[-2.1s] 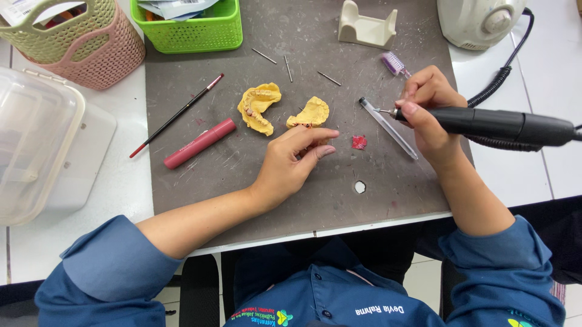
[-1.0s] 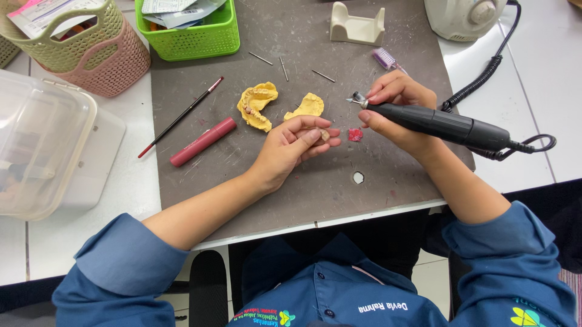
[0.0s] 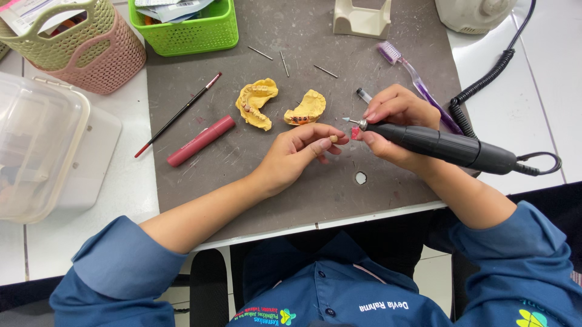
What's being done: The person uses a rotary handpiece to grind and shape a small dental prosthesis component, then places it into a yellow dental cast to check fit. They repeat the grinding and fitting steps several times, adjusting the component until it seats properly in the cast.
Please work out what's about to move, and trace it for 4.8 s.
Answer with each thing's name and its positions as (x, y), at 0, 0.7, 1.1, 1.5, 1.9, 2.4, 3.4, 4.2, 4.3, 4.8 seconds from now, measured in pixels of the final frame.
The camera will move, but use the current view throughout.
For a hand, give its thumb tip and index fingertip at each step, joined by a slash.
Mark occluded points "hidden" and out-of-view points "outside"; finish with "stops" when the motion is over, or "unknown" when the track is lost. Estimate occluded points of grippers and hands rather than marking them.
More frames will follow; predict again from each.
black rotary handpiece: (438, 145) (419, 167) (417, 168) (417, 171) (416, 170) (419, 171) (433, 132) (358, 1) stops
small tooth-coloured dental prosthesis: (333, 139) (327, 147) (327, 148) (328, 148) (329, 147) (331, 147) (326, 136) (319, 128) (318, 127) (314, 123)
left hand: (327, 143)/(339, 136) (326, 153)/(327, 142) (326, 152)/(327, 144) (326, 152)/(327, 144) (327, 153)/(329, 144) (329, 153)/(329, 145) (326, 148)/(326, 131) (315, 139)/(313, 125) (316, 139)/(318, 131) (315, 133)/(310, 111)
right hand: (366, 134)/(374, 120) (350, 157)/(355, 143) (346, 160)/(350, 146) (346, 159)/(351, 147) (347, 160)/(352, 147) (349, 158)/(355, 145) (369, 118)/(376, 108) outside/(303, 14) outside/(319, 16) outside/(498, 6)

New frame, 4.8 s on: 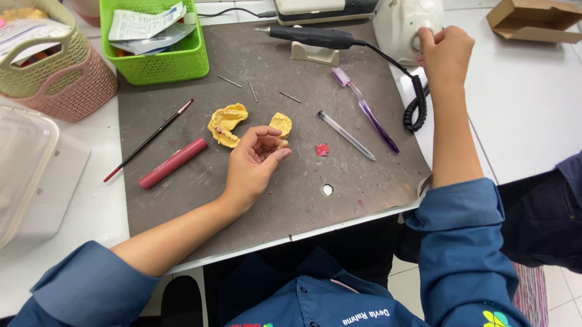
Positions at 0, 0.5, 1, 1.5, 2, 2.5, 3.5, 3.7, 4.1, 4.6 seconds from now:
small tooth-coloured dental prosthesis: (285, 144) (294, 147) (249, 117) (293, 149) (288, 145) (281, 144) (286, 140) (287, 140) (291, 143) (289, 144)
smaller yellow dental cast: (279, 124) (279, 124) (279, 131) (283, 123) (279, 127) (283, 127) (279, 127) (282, 132) stops
left hand: (286, 153)/(280, 133) (289, 155)/(290, 133) (248, 123)/(255, 109) (286, 155)/(285, 132) (279, 156)/(279, 144) (274, 150)/(278, 132) (273, 151)/(275, 139) (278, 160)/(279, 134) (282, 161)/(284, 138) (279, 160)/(283, 138)
right hand: (421, 31)/(430, 43) (331, 129)/(319, 111) (301, 123)/(294, 113) (305, 152)/(296, 145) (297, 150)/(290, 144) (298, 150)/(291, 141) (293, 150)/(282, 132) (297, 152)/(289, 126) (303, 156)/(297, 134) (299, 156)/(295, 137)

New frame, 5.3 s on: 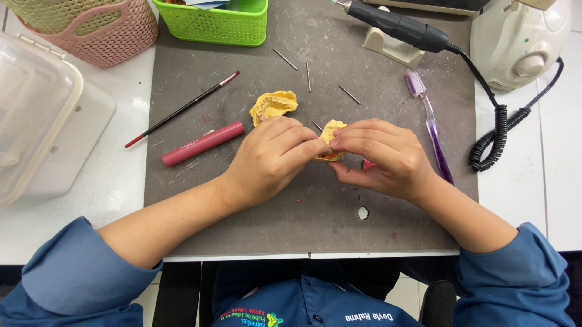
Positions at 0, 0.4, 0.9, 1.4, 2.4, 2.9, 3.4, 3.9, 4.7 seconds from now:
smaller yellow dental cast: (332, 139) (326, 133) (328, 134) (322, 132) (331, 129) stops
red and blue articulating paper: (367, 164) (367, 164) (367, 164) (369, 167) (343, 148) (340, 134) (340, 139) (333, 140) (336, 146)
left hand: (309, 158)/(324, 143) (309, 157)/(318, 142) (309, 160)/(325, 146) (312, 159)/(317, 140) (322, 155)/(321, 145) (323, 153)/(319, 145) (325, 153)/(317, 146) (323, 154)/(316, 147) (324, 152)/(316, 151)
right hand: (335, 160)/(337, 142) (329, 155)/(328, 141) (369, 138)/(368, 130) (366, 174)/(370, 153) (364, 148)/(351, 137) (355, 134)/(349, 128) (352, 137)/(352, 132) (343, 141)/(350, 138) (338, 154)/(343, 147)

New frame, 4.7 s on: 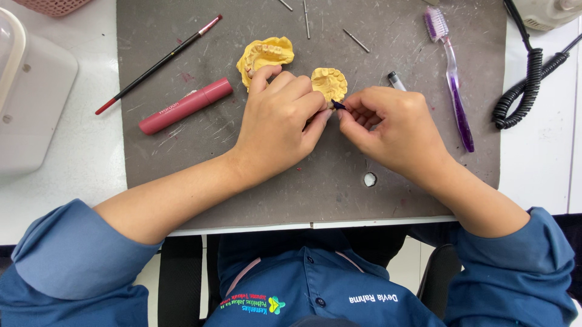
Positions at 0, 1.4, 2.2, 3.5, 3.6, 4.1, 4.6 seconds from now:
red and blue articulating paper: (338, 105) (338, 97) (338, 97) (353, 111) (358, 92) (342, 95) (341, 94)
left hand: (325, 114)/(316, 113) (327, 113)/(319, 110) (331, 113)/(318, 110) (331, 115)/(316, 117) (332, 114)/(315, 114) (332, 112)/(320, 108) (330, 112)/(321, 102)
right hand: (342, 116)/(347, 107) (343, 108)/(350, 106) (342, 110)/(348, 106) (360, 122)/(366, 115) (364, 102)/(372, 97) (347, 108)/(359, 107) (344, 106)/(355, 105)

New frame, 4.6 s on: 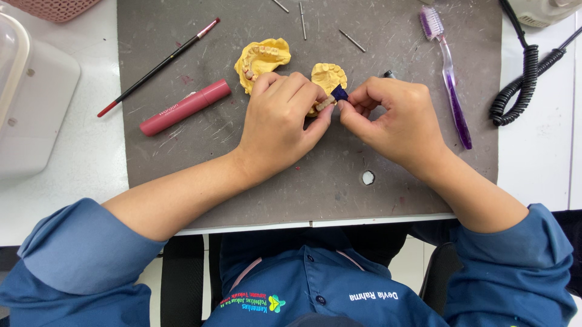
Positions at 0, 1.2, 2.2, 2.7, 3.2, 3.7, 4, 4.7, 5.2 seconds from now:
red and blue articulating paper: (339, 94) (336, 100) (338, 95) (340, 95) (340, 97) (341, 96) (339, 98) (344, 106) (356, 99)
right hand: (342, 106)/(354, 105) (341, 110)/(349, 106) (344, 107)/(354, 106) (345, 106)/(355, 106) (345, 109)/(351, 104) (347, 109)/(350, 100) (346, 109)/(351, 102) (350, 118)/(353, 110) (369, 90)/(389, 71)

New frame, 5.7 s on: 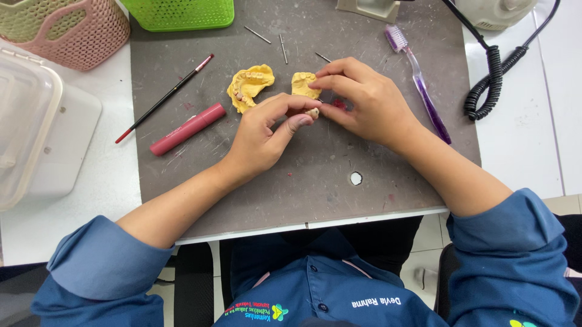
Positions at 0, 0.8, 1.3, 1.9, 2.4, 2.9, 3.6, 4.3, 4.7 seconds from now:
black rotary handpiece: hidden outside outside (523, 28) (511, 36) outside outside (420, 140) (409, 152)
small tooth-coloured dental prosthesis: (312, 114) (312, 119) (303, 120) (298, 121) (298, 127) (301, 120) (302, 111) (307, 119) (308, 123)
left hand: (306, 120)/(315, 105) (308, 130)/(311, 115) (300, 130)/(304, 116) (295, 131)/(298, 119) (295, 137)/(299, 123) (296, 130)/(302, 118) (299, 121)/(302, 108) (306, 129)/(306, 116) (302, 129)/(309, 118)
right hand: (319, 107)/(318, 86) outside outside outside outside/(516, 2) outside outside (354, 130)/(369, 113) (334, 140)/(346, 122)

